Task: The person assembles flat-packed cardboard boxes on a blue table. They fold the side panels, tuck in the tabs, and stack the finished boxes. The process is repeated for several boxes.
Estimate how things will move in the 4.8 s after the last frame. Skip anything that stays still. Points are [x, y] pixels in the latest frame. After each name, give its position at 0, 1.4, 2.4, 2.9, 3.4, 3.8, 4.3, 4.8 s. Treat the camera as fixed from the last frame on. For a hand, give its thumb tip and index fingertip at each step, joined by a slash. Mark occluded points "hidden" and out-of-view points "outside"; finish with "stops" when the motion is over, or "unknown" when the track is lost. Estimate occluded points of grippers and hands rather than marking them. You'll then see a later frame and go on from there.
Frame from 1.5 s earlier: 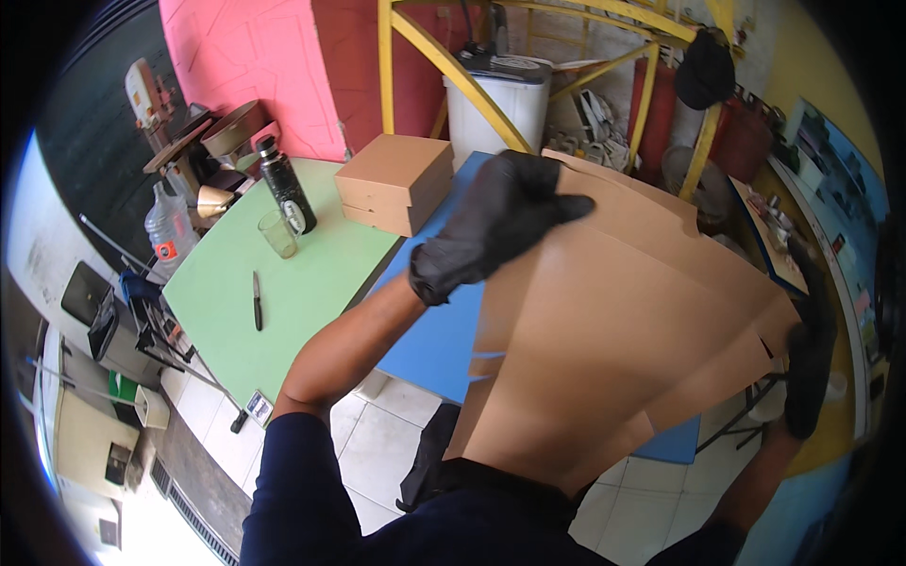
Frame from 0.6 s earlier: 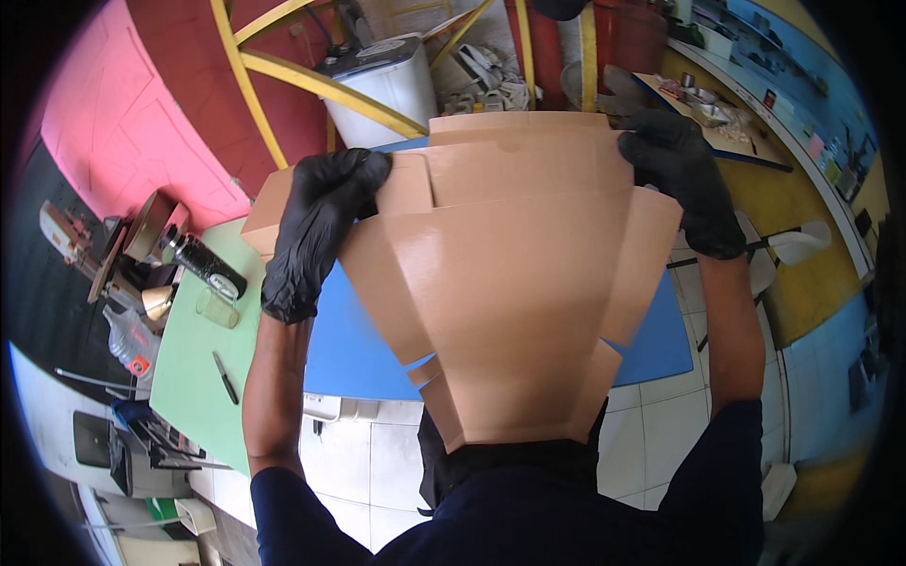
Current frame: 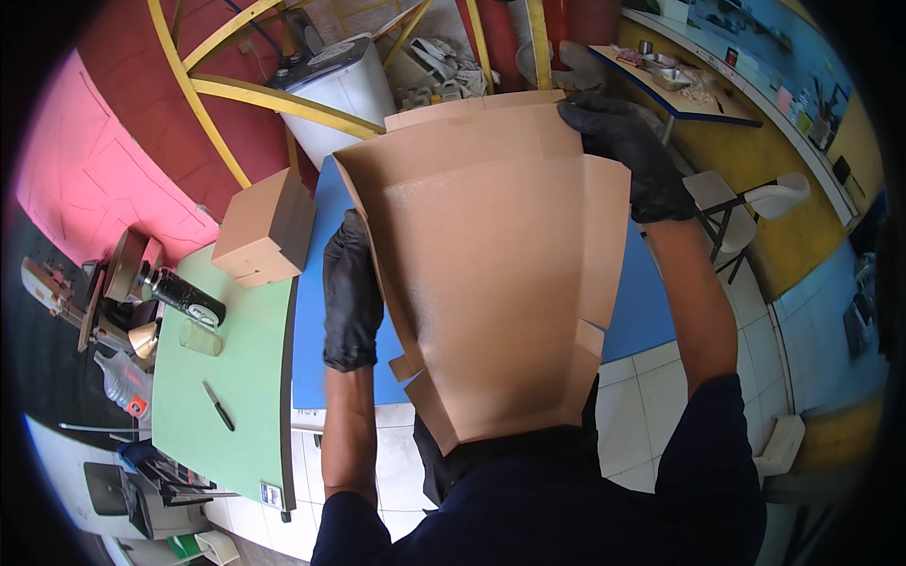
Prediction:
brown cardboard box: [488, 283] [476, 288] [465, 275] [464, 269] [472, 265] [472, 273] [479, 300] [476, 310]
left hand: [352, 217]/[379, 211] [367, 232]/[392, 237] [391, 279]/[393, 279] [366, 264]/[378, 263] [406, 278]/[409, 275] [402, 278]/[416, 285] [418, 320]/[422, 326] [421, 368]/[432, 375]
right hand: [569, 107]/[551, 107] [569, 163]/[551, 162] [533, 214]/[525, 213] [537, 216]/[527, 208] [542, 237]/[529, 239] [527, 252]/[527, 256] [552, 305]/[542, 304] [548, 345]/[541, 348]

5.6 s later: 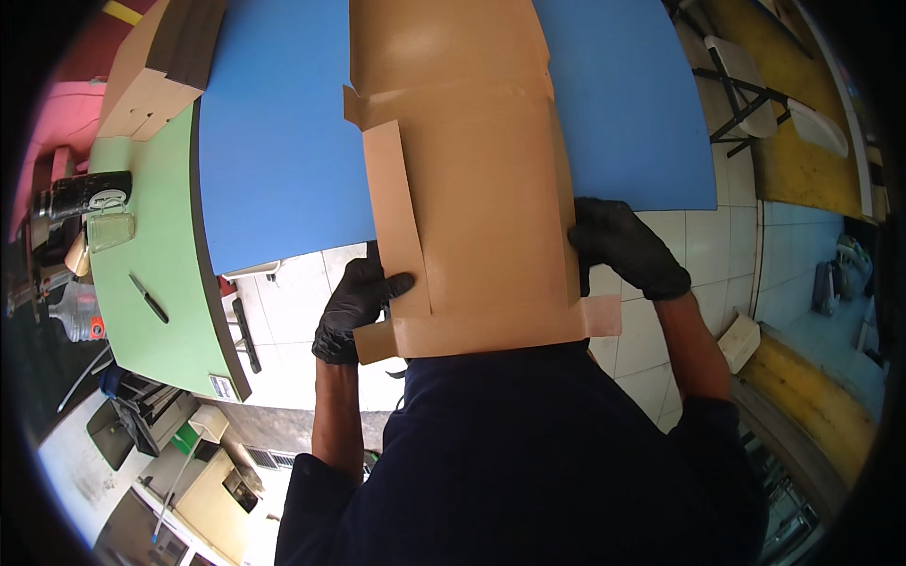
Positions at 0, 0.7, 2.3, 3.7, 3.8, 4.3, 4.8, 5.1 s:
brown cardboard box: [460, 127] [456, 127] [497, 92] [732, 81] [683, 41] [602, 103] [634, 154] [676, 167]
left hand: [415, 279]/[415, 269] [406, 293]/[414, 281] [521, 290]/[522, 274] unknown
right hand: [569, 232]/[553, 222] [574, 261]/[554, 231] [597, 226]/[608, 192] unknown

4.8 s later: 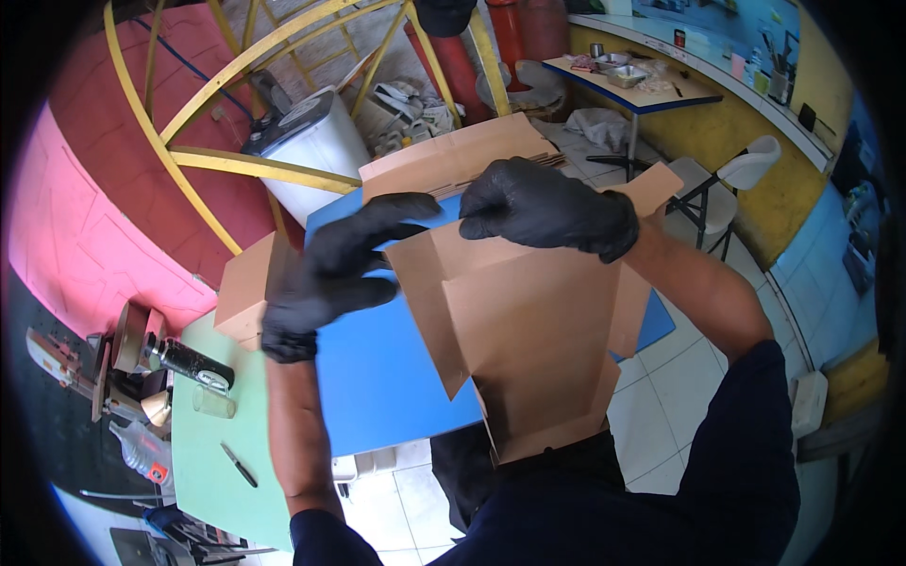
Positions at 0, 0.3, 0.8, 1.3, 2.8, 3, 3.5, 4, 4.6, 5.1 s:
brown cardboard box: [531, 340] [528, 338] [503, 346] [474, 338] [458, 343] [461, 346] [469, 340] stops
left hand: [410, 286]/[424, 217] [421, 249]/[422, 246] [378, 272]/[378, 262] [300, 266]/[299, 252] [535, 376]/[537, 350] [539, 375]/[542, 347] [588, 337]/[585, 340] [584, 326]/[580, 328] [579, 323]/[576, 328] [578, 333]/[577, 328]
right hand: [466, 232]/[470, 219] [449, 245]/[448, 230] [469, 257]/[460, 232] [536, 193]/[531, 163] [605, 326]/[600, 311] [602, 340]/[585, 319] [570, 354]/[591, 327] [587, 350]/[599, 342] [587, 343]/[596, 334] [621, 336]/[621, 326]

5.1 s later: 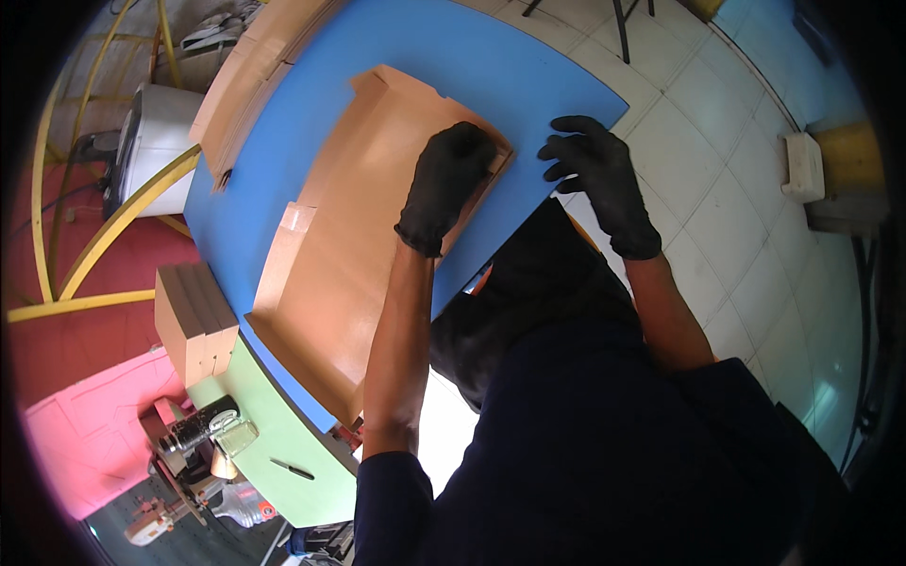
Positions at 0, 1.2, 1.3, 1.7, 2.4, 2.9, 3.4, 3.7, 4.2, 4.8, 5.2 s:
brown cardboard box: [365, 238] [359, 179] [360, 184] [366, 193] [362, 198] [356, 191] [353, 238] [355, 249] [357, 279] [367, 249] [362, 249]
left hand: [493, 160]/[492, 152] [492, 283]/[492, 298] [484, 275]/[482, 287] [472, 288]/[465, 285] [475, 287]/[467, 273] [471, 282]/[460, 261] [395, 360]/[370, 332] [475, 231]/[450, 200] [432, 290]/[436, 278] [439, 295]/[446, 277] [448, 282]/[456, 266]
right hand: [554, 143]/[550, 126] [508, 229]/[500, 209] [504, 247]/[494, 220] [495, 278]/[482, 246] [483, 275]/[476, 240] [479, 277]/[472, 240] [542, 152]/[497, 116] [551, 132]/[500, 117] [536, 212]/[503, 193] [548, 179]/[533, 172] [539, 177]/[531, 159]

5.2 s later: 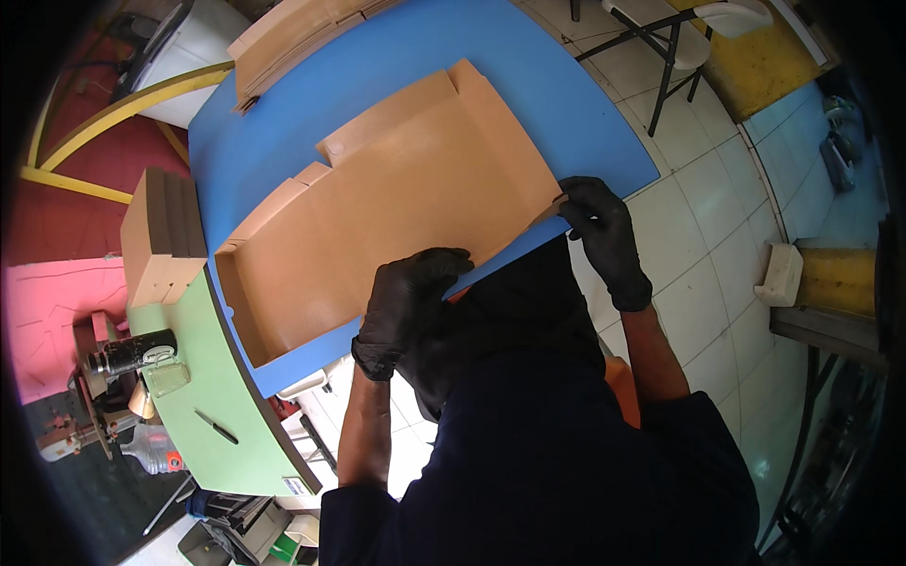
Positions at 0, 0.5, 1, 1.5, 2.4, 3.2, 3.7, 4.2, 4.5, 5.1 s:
brown cardboard box: [375, 219] [373, 219] [396, 197] [403, 188] [398, 189] [434, 168] [397, 156] [403, 154] [396, 154] [393, 155]
left hand: [449, 279]/[463, 266] [522, 216]/[526, 200] [554, 201]/[540, 192] [544, 172]/[535, 177] [540, 189]/[541, 196] [477, 325]/[481, 302] [504, 295]/[492, 294] [497, 305]/[488, 301] [463, 291]/[457, 299] [457, 278]/[445, 281]
right hand: [561, 210]/[560, 192] [561, 217]/[566, 163] [549, 208]/[561, 186] [556, 200]/[568, 183] [555, 200]/[564, 176] [586, 196]/[586, 176] [515, 243]/[514, 207] [511, 257]/[517, 215] [495, 268]/[499, 227] [483, 272]/[486, 236]

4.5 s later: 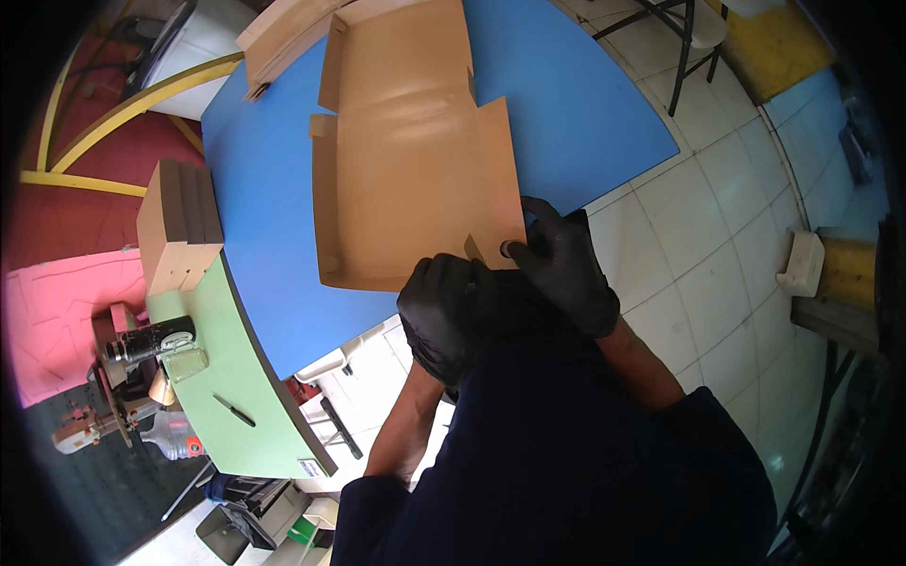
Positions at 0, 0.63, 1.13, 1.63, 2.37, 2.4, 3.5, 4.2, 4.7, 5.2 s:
brown cardboard box: [408, 130] [405, 131] [408, 132] [409, 131] [406, 131] [406, 126] [453, 193] [447, 216] [454, 211] [374, 129]
left hand: [480, 268]/[473, 276] [474, 254]/[462, 258] [478, 255]/[466, 259] [477, 251]/[467, 254] [499, 259]/[488, 241] [501, 258]/[488, 238] [372, 193]/[367, 209] [383, 256]/[375, 245] [382, 254]/[379, 251] [404, 126]/[402, 118]
right hand: [513, 244]/[516, 202] [500, 248]/[502, 212] [501, 247]/[507, 211] [501, 246]/[506, 218] [499, 245]/[503, 203] [498, 244]/[504, 202] [515, 117]/[528, 125] [512, 171]/[515, 140] [530, 154]/[538, 152] [447, 92]/[452, 91]

